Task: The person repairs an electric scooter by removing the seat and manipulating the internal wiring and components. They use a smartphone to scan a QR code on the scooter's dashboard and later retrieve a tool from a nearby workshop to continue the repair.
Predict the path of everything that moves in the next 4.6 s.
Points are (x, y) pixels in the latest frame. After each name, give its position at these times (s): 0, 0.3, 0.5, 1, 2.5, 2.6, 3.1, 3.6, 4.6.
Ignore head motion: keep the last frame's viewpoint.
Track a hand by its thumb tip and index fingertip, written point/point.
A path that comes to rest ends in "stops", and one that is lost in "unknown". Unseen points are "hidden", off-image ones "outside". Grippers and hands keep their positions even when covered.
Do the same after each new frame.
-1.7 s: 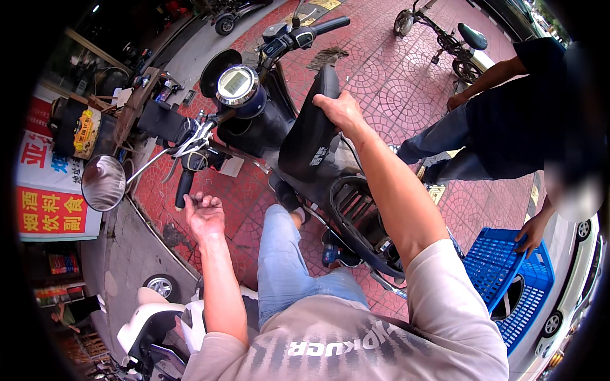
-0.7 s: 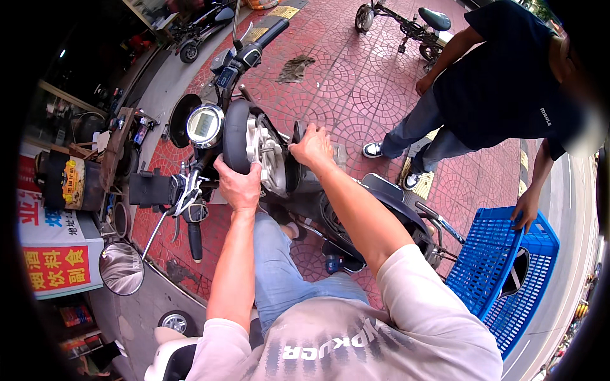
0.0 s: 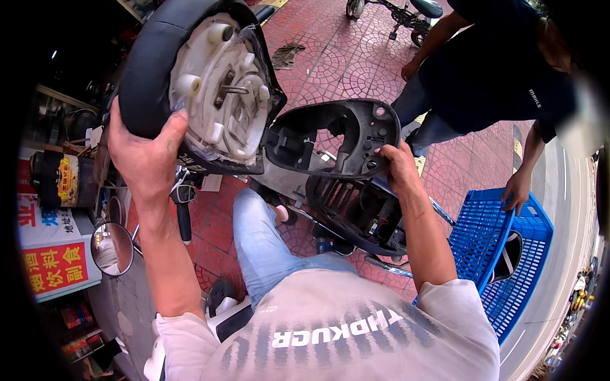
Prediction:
black scooter seat with hinged storage bucket: (255, 124) (292, 156) (295, 166) (296, 162) (282, 166) (309, 171) (300, 170) stops
left hand: (183, 106)/(156, 81) (112, 97)/(103, 82) (107, 96)/(100, 88) (240, 119)/(231, 104) (158, 141)/(135, 133) (135, 117)/(116, 116) (157, 160)/(159, 160) (151, 146)/(143, 153) (149, 157)/(145, 153)
right hand: (381, 150)/(378, 138) (411, 213)/(411, 199) (406, 224)/(406, 209) (409, 226)/(409, 211) (425, 229)/(420, 225) (426, 220)/(421, 218) (426, 221)/(418, 222) (428, 222)/(419, 223) (441, 232)/(432, 233)

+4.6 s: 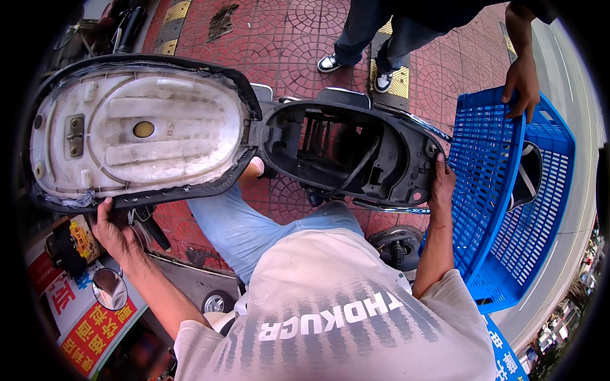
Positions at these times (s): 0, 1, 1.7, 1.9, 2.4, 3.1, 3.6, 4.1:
left hand: (105, 199)/(101, 197) (112, 201)/(97, 192) (149, 193)/(129, 185) (151, 191)/(133, 182) (148, 189)/(134, 179) (146, 183)/(152, 185) stops
right hand: (441, 154)/(430, 156) (431, 154)/(424, 158) (400, 146)/(406, 152) (397, 145)/(407, 153) (396, 155)/(412, 144) (398, 162)/(411, 146) stops

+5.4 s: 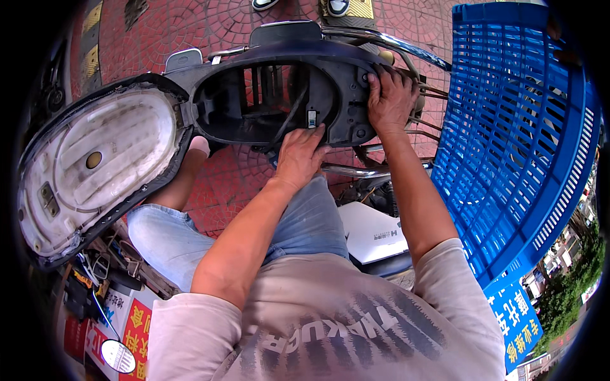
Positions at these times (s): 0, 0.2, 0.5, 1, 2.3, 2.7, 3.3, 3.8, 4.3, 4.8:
black scooter seat with hinged storage bucket: (183, 129) (175, 137) (148, 147) (113, 182) stops
black smartphone: hidden hidden hidden hidden hidden hidden hidden hidden (226, 186) (156, 310)
left hand: (327, 149)/(322, 125) (325, 148)/(321, 126) (260, 185)/(255, 164) (198, 292)/(197, 286) (178, 268)/(184, 269) (199, 257)/(192, 251) (195, 257)/(186, 249) (193, 262)/(184, 255) (184, 292)/(174, 285) (168, 329)/(169, 320)
right hand: (370, 76)/(378, 66) (368, 74)/(377, 65) (374, 71)/(384, 60) (275, 148)/(257, 127) (186, 236)/(178, 218) (299, 178)/(318, 168) (289, 187)/(312, 175) (270, 187)/(293, 171) (224, 203)/(239, 182) (132, 299)/(141, 288)

